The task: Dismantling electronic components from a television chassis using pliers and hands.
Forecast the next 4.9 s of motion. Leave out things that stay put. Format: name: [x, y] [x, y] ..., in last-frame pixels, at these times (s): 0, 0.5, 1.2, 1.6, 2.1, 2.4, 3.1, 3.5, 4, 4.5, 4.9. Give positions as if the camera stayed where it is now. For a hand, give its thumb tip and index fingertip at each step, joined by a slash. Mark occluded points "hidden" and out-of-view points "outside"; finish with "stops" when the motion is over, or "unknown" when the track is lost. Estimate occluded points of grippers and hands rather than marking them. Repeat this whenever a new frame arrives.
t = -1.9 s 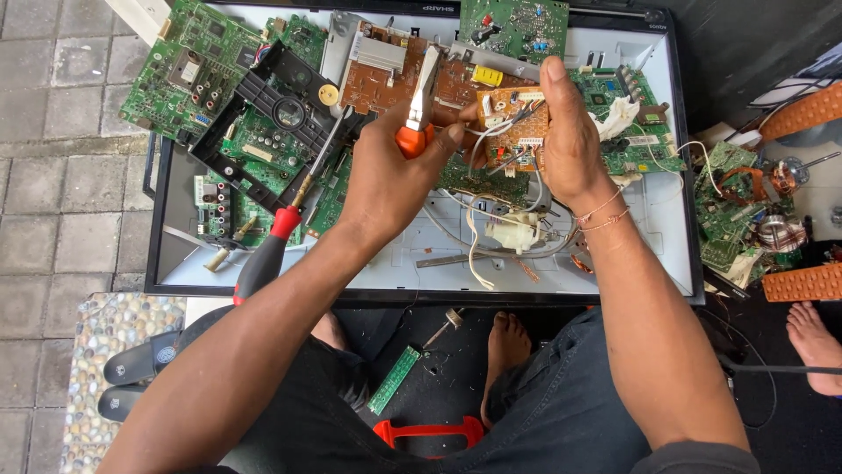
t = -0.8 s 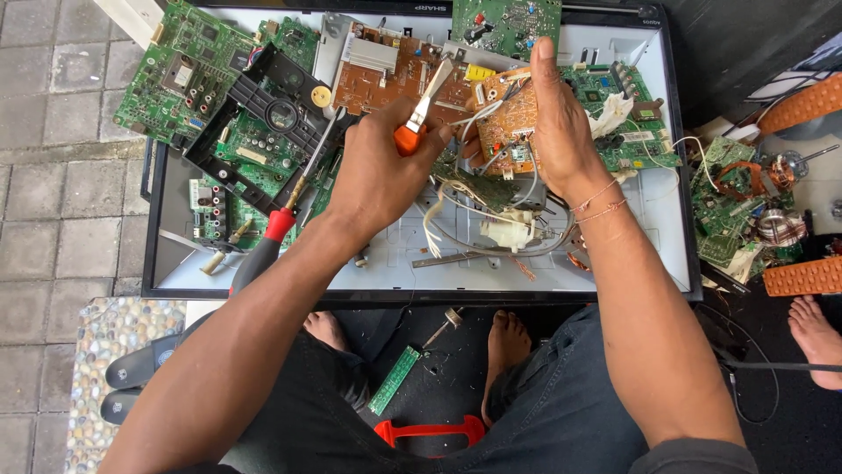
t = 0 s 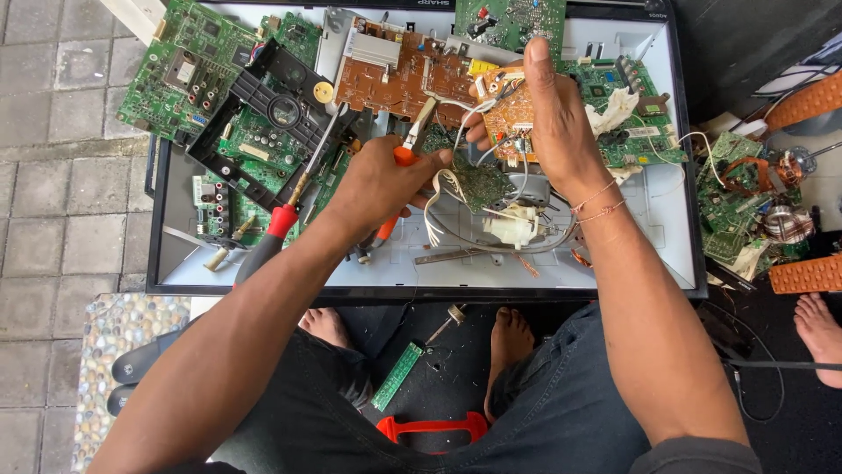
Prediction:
orange-handled pliers: [405, 155] [412, 158] [418, 168] [389, 121] [393, 115] [380, 104] [355, 89] [414, 125] [427, 150] [472, 203] [476, 194]
small brown circuit board with wires: [509, 120] [503, 125] [550, 146] [549, 144] [510, 208] [467, 175] stops
notched green circuit board with white wires: [474, 176] [477, 184] [487, 204] [446, 142] [461, 74] [465, 68] [437, 61] [450, 60] [461, 64] [464, 68] [469, 76]
long screwdriver with red and black handle: [291, 204] [291, 204] [325, 218] [355, 213] [364, 209] stops
left hand: [451, 153]/[422, 177] [456, 163]/[434, 165] [458, 189]/[446, 172] [430, 134]/[410, 118] [421, 97]/[405, 90] [424, 91]/[408, 79] [395, 62]/[373, 67] [450, 150]/[447, 105] [463, 169]/[461, 171] [497, 194]/[497, 214] [486, 223]/[496, 196]
right hand: [538, 52]/[467, 96] [532, 54]/[455, 110] [552, 73]/[504, 126] [559, 81]/[507, 115] [494, 112]/[477, 146] [469, 132]/[480, 113] [474, 105]/[481, 107] [488, 92]/[489, 74] [503, 75]/[511, 71] [499, 75]/[507, 66] [495, 84]/[503, 80]

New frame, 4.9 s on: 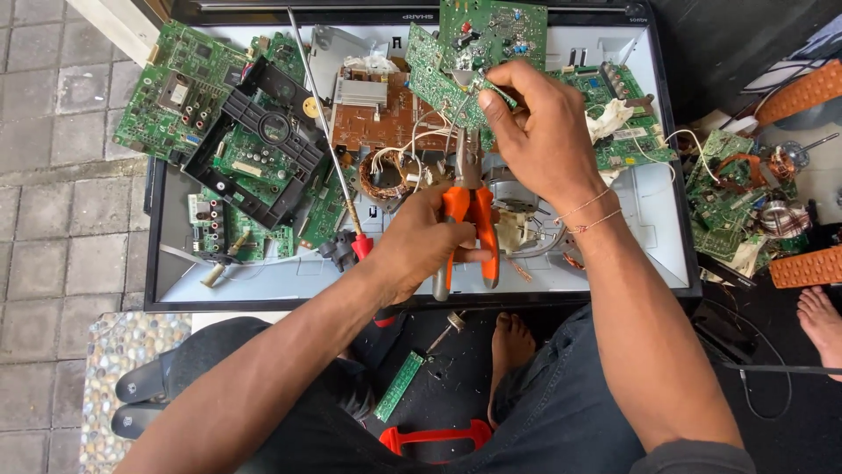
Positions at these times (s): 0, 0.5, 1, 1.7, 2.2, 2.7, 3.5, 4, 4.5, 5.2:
orange-handled pliers: [467, 203] [444, 177] [432, 174] [416, 172] [415, 169] [424, 172] [430, 173] [434, 172] [442, 172] [431, 165]
notched green circuit board with white wires: [454, 87] [440, 104] [439, 107] [427, 114] stops
left hand: [478, 231]/[487, 204] [455, 209]/[455, 201] [438, 201]/[443, 196] [435, 193]/[419, 201] [440, 186]/[436, 203] [448, 188]/[445, 187] [450, 185]/[433, 193] [454, 182]/[440, 187] [462, 184]/[462, 186] [449, 175]/[439, 186]
right hand: [479, 94]/[488, 89] [471, 111]/[471, 92] [470, 127]/[467, 100] [468, 127]/[461, 104] [467, 118]/[464, 104] [471, 105]/[471, 97] [472, 105]/[471, 97] stops

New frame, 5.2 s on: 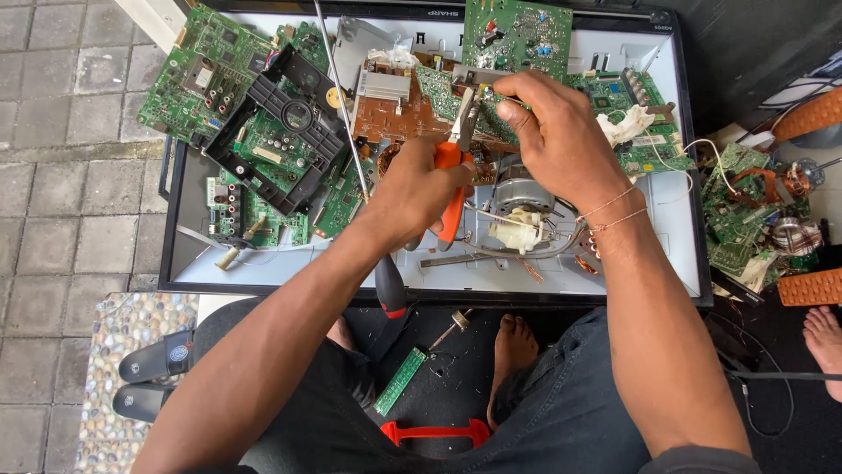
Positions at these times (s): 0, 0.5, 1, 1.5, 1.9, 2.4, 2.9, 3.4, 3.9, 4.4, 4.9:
orange-handled pliers: [454, 155] [457, 158] [461, 160] [456, 158] [459, 162] [470, 179] [472, 198] [448, 164] [423, 163] [429, 168] [433, 166]
notched green circuit board with white wires: [454, 97] [463, 100] [456, 100] [457, 104] [459, 98] [478, 98] [487, 97] [480, 82] [472, 93] [471, 107] [476, 106]
left hand: [471, 166]/[460, 177] [467, 178]/[458, 175] [478, 171]/[477, 177] [476, 165]/[474, 185] [481, 169]/[469, 185] [499, 181]/[487, 209] [493, 209]/[474, 214] [474, 173]/[463, 186] [436, 178]/[418, 186] [438, 184]/[427, 188] [428, 178]/[423, 177]
right hand: [502, 104]/[497, 93] [506, 104]/[502, 94] [500, 103]/[497, 94] [508, 106]/[496, 92] [507, 103]/[497, 88] [527, 103]/[511, 74] [530, 87]/[526, 74] [528, 72]/[525, 65] [520, 77]/[516, 69] [496, 100]/[496, 87] [501, 94]/[501, 79]

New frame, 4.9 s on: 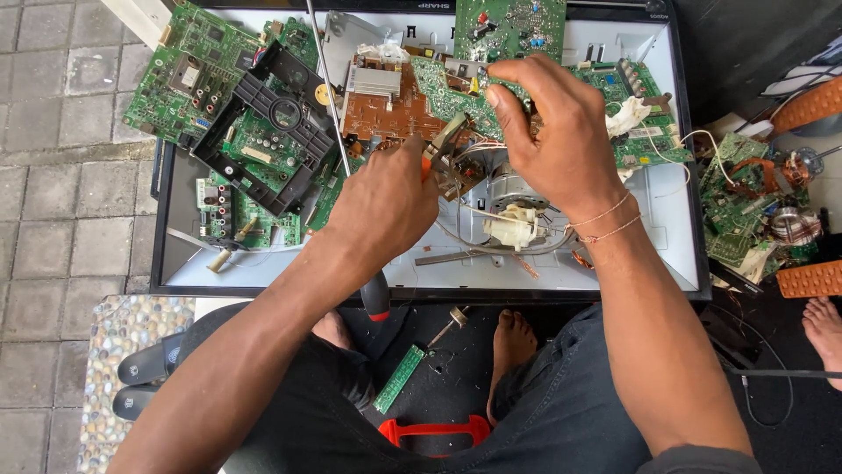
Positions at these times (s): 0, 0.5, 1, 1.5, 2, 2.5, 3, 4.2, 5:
orange-handled pliers: [424, 163] [442, 146] [421, 149] [425, 159] [424, 160] [421, 163] [421, 162] [436, 148] [457, 138]
notched green circuit board with white wires: [466, 101] [507, 78] [497, 85] [477, 92] [474, 97] [467, 106] [468, 106] [494, 85] [511, 48]
left hand: [419, 175]/[414, 175] [432, 155]/[437, 138] [416, 163]/[417, 147] [432, 175]/[429, 156] [444, 171]/[417, 182] [427, 178]/[409, 189] [432, 175]/[409, 182] [437, 156]/[432, 151] [459, 147]/[456, 125]
right hand: [490, 89]/[490, 73] [552, 43]/[549, 37] [533, 62]/[532, 50] [510, 77]/[510, 65] [492, 91]/[494, 74] [488, 98]/[488, 80] [482, 99]/[484, 77] [527, 58]/[526, 53] [578, 25]/[568, 14]

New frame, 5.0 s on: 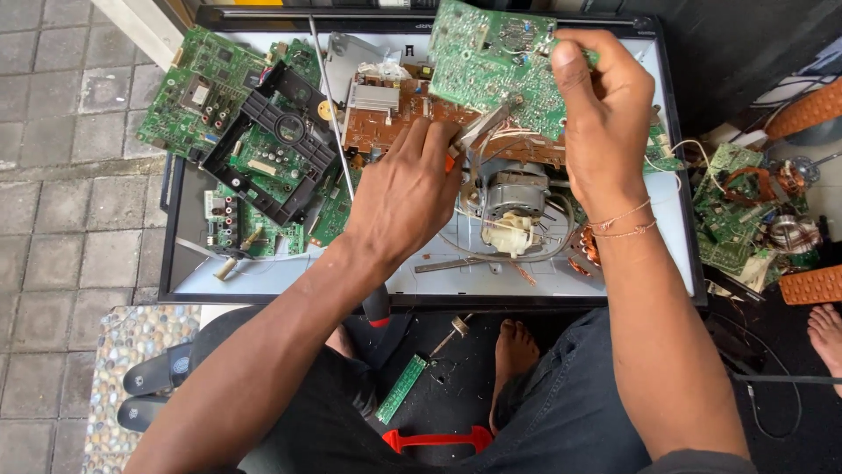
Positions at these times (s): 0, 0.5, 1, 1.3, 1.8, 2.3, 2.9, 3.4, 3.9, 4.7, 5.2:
orange-handled pliers: [451, 153] [418, 156] [432, 170] [437, 174] [432, 173] [460, 180] [395, 167] [401, 174] [413, 216] stops
notched green circuit board with white wires: [499, 68] [495, 65] [473, 98] [469, 100] [477, 104] [497, 97] [547, 39] [547, 29] [540, 32] [480, 56] [527, 32]
left hand: [453, 161]/[449, 140] [438, 166]/[429, 162] [434, 181]/[428, 175] [446, 185]/[430, 185] [444, 182]/[432, 194] [472, 184]/[480, 147] [387, 175]/[382, 178] [398, 178]/[392, 154] [437, 218]/[402, 202] [449, 129]/[448, 135] [438, 131]/[432, 143]
right hand: [558, 47]/[551, 37] [547, 54]/[540, 40] [502, 84]/[502, 71] [494, 91]/[494, 77] [499, 85]/[498, 74] [535, 67]/[530, 60] [604, 31]/[604, 14] [609, 30]/[614, 4] [605, 35]/[609, 7] [546, 60]/[546, 36] [600, 24]/[600, 2]

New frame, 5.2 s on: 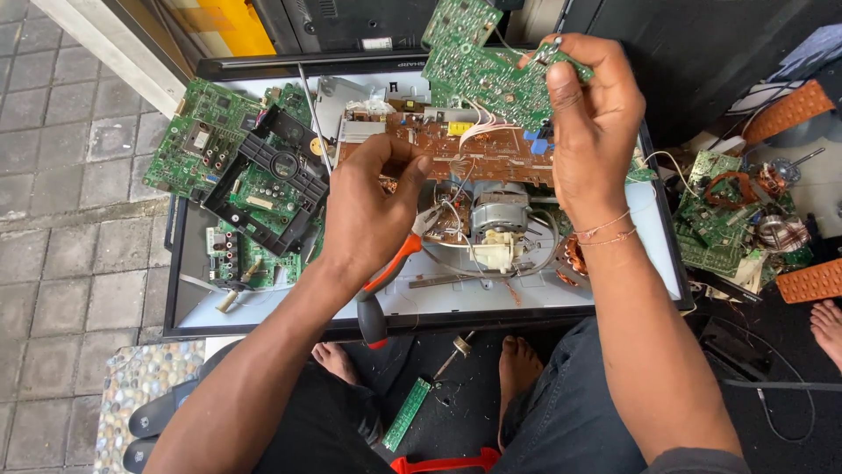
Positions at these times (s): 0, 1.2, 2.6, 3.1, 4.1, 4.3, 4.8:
notched green circuit board with white wires: [496, 72] [444, 110] [476, 140] [472, 142] [467, 133] stops
left hand: [425, 161]/[420, 172] [440, 172]/[438, 173] [429, 198]/[424, 204] [430, 197]/[431, 204] [448, 191]/[457, 177] [450, 178]/[459, 172] [441, 181]/[451, 179]
right hand: [557, 64]/[557, 45] [496, 98]/[495, 78] [506, 129]/[506, 110] [510, 138]/[518, 111] [462, 172]/[460, 164] stops

